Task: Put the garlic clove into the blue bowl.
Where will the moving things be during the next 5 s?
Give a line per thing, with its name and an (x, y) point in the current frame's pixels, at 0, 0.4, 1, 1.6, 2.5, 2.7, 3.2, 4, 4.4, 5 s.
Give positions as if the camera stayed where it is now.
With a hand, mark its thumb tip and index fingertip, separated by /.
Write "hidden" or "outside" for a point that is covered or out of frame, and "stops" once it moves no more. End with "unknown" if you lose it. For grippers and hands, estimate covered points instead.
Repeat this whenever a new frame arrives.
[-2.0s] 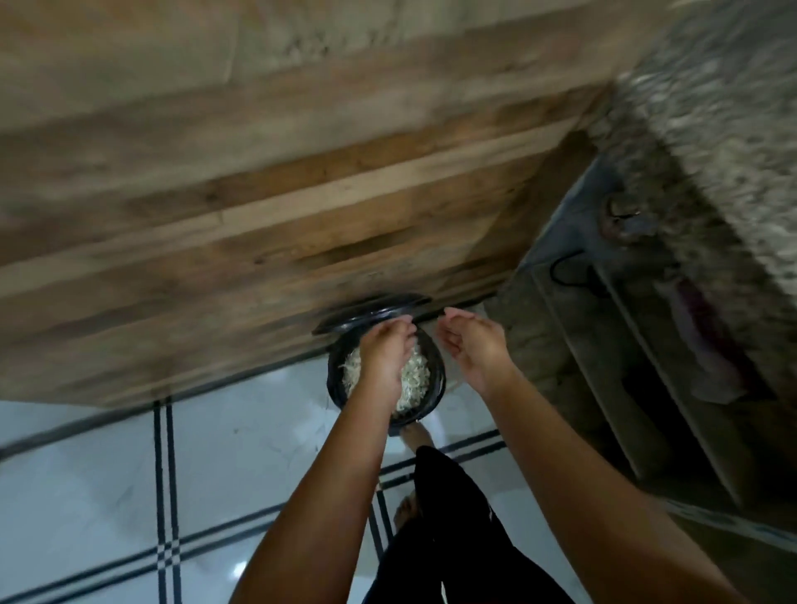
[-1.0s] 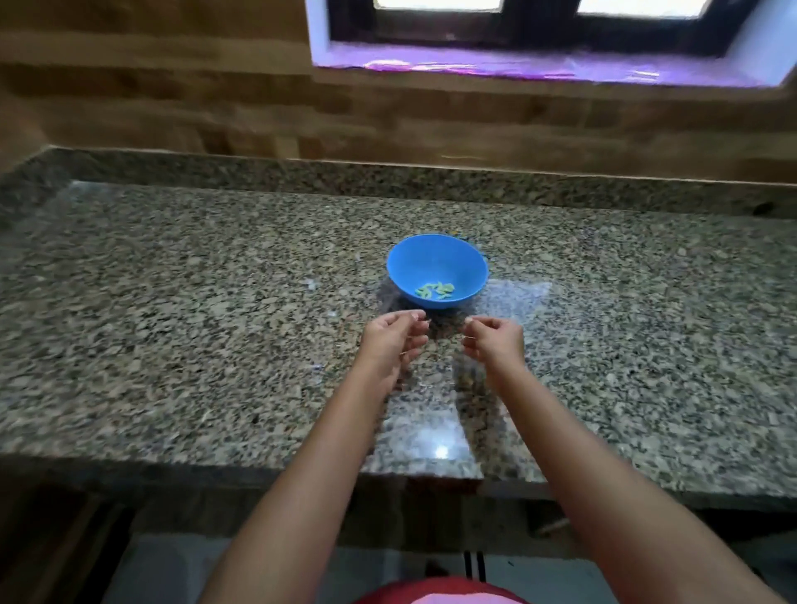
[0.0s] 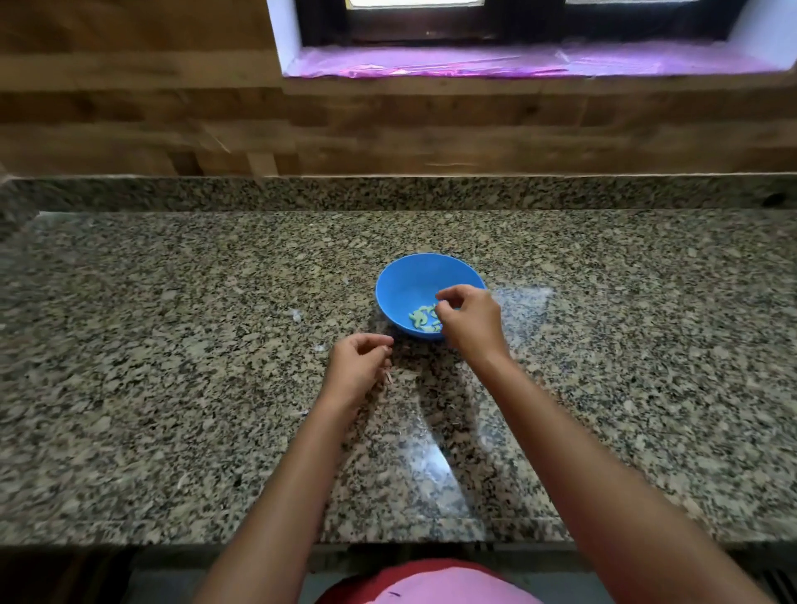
small garlic clove: hidden hidden (401, 372) (410, 378) (426, 389) (429, 389) (430, 384) (424, 389) (428, 386) (432, 395)
left hand: (385, 349)/(393, 344) (379, 366)/(386, 356) (396, 367)/(392, 360) (417, 422)/(413, 406) (418, 382)/(420, 388) (420, 381)/(422, 390) (424, 374)/(426, 385) (417, 388)/(424, 392) (419, 383)/(428, 385) (426, 389)/(432, 391)
right hand: (443, 300)/(437, 293) (415, 364)/(409, 364) (398, 371)/(402, 365) (427, 400)/(441, 408) (428, 386)/(428, 399) (431, 385)/(429, 396) (439, 385)/(441, 396) (445, 395)/(440, 406) (444, 398)/(444, 403) (439, 394)/(437, 394)

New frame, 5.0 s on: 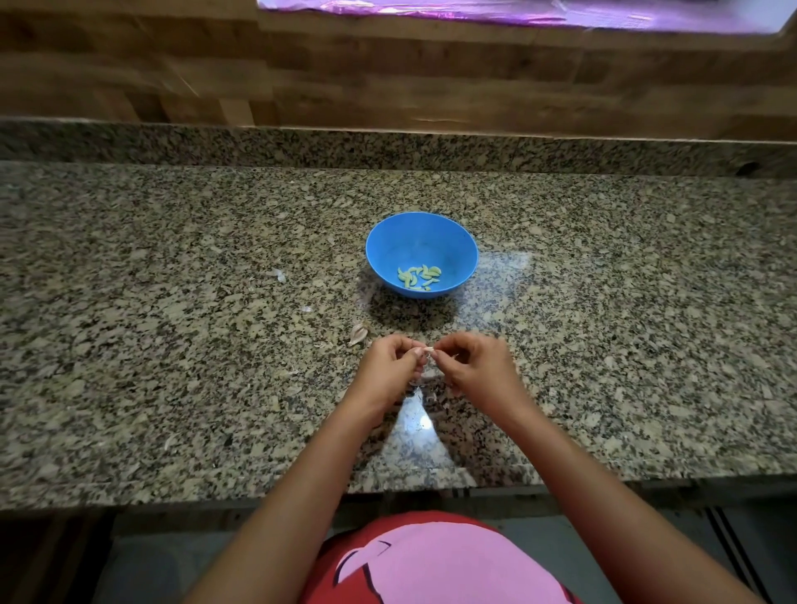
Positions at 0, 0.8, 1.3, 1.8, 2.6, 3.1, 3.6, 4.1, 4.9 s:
bits of garlic skin: hidden (440, 364) hidden hidden hidden hidden hidden (420, 396) outside
left hand: (419, 348)/(426, 349) (418, 344)/(416, 343) (378, 369)/(387, 363) (323, 304)/(304, 272) (331, 359)/(327, 329) (398, 375)/(388, 340) (379, 411)/(393, 378) (376, 405)/(378, 394) outside
right hand: (434, 351)/(431, 351) (464, 325)/(467, 314) (386, 372)/(412, 326) (365, 355)/(389, 310) (350, 346)/(372, 305) (399, 393)/(428, 337) (423, 410)/(410, 389) (427, 399)/(416, 392) outside

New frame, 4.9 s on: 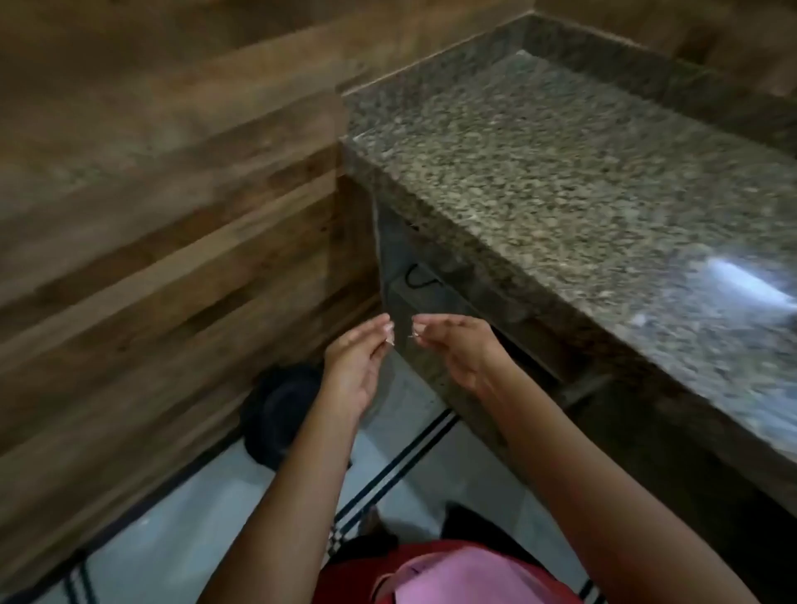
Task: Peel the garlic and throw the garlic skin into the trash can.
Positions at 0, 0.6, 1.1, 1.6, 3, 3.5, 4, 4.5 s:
bits of garlic skin: (401, 340) (268, 382) hidden hidden hidden hidden hidden hidden
left hand: (392, 331)/(391, 319) (249, 390)/(253, 386) (258, 398)/(260, 392) (330, 280)/(337, 276) outside outside outside outside
right hand: (418, 334)/(413, 326) (293, 365)/(274, 361) (282, 370)/(279, 368) (369, 278)/(368, 278) outside outside outside outside

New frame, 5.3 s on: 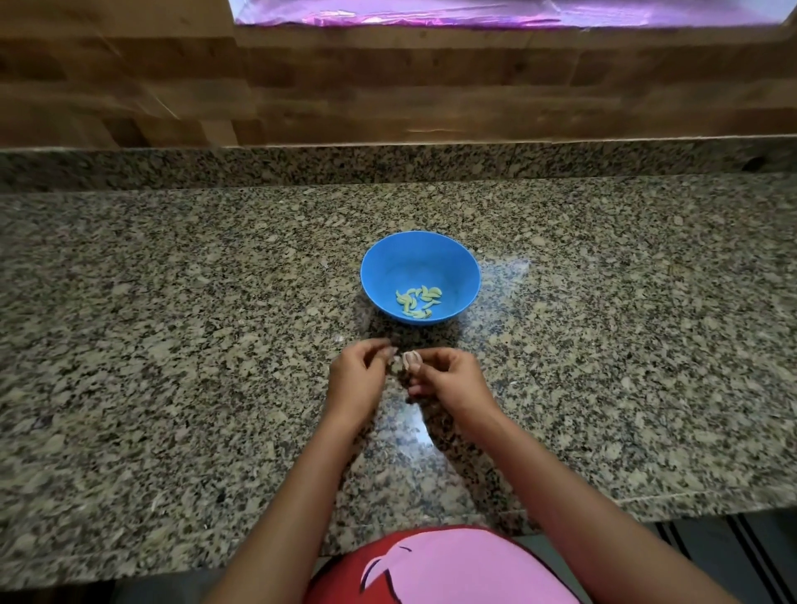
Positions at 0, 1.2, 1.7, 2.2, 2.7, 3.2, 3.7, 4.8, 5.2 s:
cluster of unpeeled garlic cloves: (411, 361) (393, 370) (392, 379) (372, 387) (369, 379) (367, 371) stops
small garlic clove: hidden hidden hidden hidden (398, 388) (403, 393) (434, 401) (429, 394) (449, 407)
left hand: (385, 345)/(387, 340) (381, 351)/(381, 338) (392, 387)/(392, 370) (375, 384)/(373, 364) (393, 380)/(401, 377) (392, 389)/(399, 390) (379, 404)/(384, 385) (438, 424)/(424, 384) (439, 400)/(442, 398)
right hand: (407, 361)/(404, 363) (399, 364)/(400, 362) (396, 372)/(392, 369) (402, 385)/(399, 383) (399, 396)/(394, 402) (410, 396)/(405, 399) (438, 402)/(440, 406) (439, 413)/(440, 410) (447, 408)/(448, 415)

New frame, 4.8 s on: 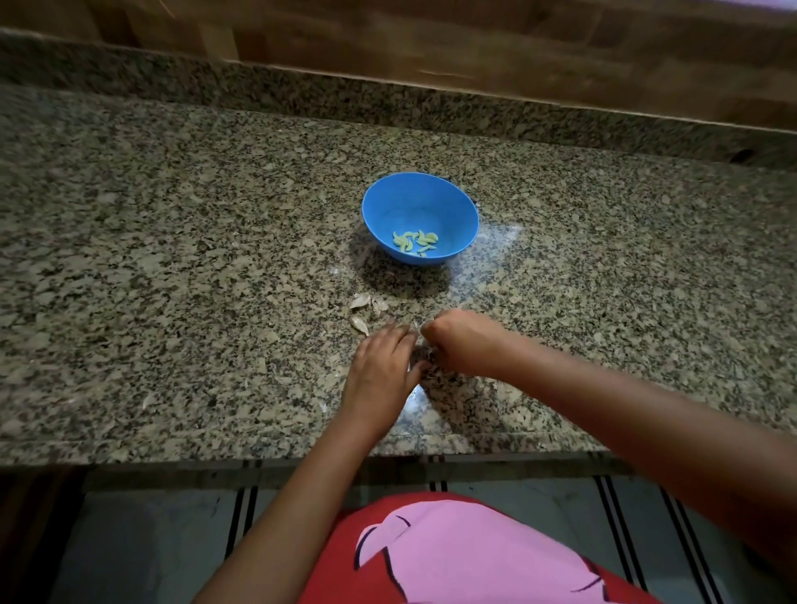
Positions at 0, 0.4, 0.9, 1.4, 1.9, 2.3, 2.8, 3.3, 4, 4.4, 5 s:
small garlic clove: (418, 329) (438, 338) (434, 329) (437, 315) (448, 312) (438, 313) (449, 308) (444, 317) (445, 315) (428, 322) (438, 320)
left hand: (424, 356)/(414, 320) (430, 331)/(431, 330) (425, 318)/(431, 330) (430, 302)/(438, 314) (440, 305)/(444, 311) (428, 306)/(427, 309) (442, 307)/(447, 310) (435, 309)/(439, 317) (440, 316)/(448, 311) (427, 326)/(435, 317) (437, 322)/(437, 312)
right hand: (426, 346)/(427, 344) (436, 339)/(436, 345) (432, 330)/(434, 341) (440, 318)/(433, 322) (450, 314)/(444, 320) (442, 314)/(437, 323) (453, 307)/(454, 312) (445, 317)/(446, 329) (465, 317)/(457, 323) (453, 332)/(456, 335) (441, 320)/(443, 323)

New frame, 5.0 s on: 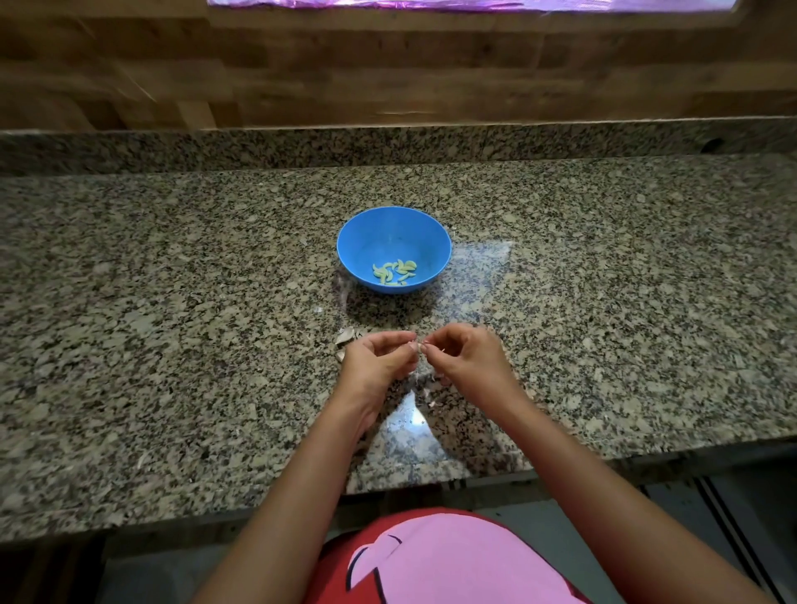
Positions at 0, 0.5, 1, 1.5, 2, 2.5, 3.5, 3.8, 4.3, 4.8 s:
bits of garlic skin: hidden hidden (421, 394) (421, 394) hidden hidden (395, 395) (405, 395) (164, 515) outside
left hand: (418, 348)/(417, 338) (420, 357)/(418, 360) (419, 354)/(424, 348) (413, 393)/(410, 367) (406, 409)/(394, 353) (417, 419)/(380, 359) (377, 421)/(384, 395) (370, 403)/(375, 397) (163, 524)/(138, 528) outside
right hand: (421, 346)/(423, 348) (437, 346)/(434, 352) (457, 318)/(449, 323) (441, 367)/(449, 339) (409, 403)/(399, 369) (432, 404)/(419, 388) (420, 380)/(411, 370) (409, 390)/(400, 383) (193, 504)/(183, 503) outside

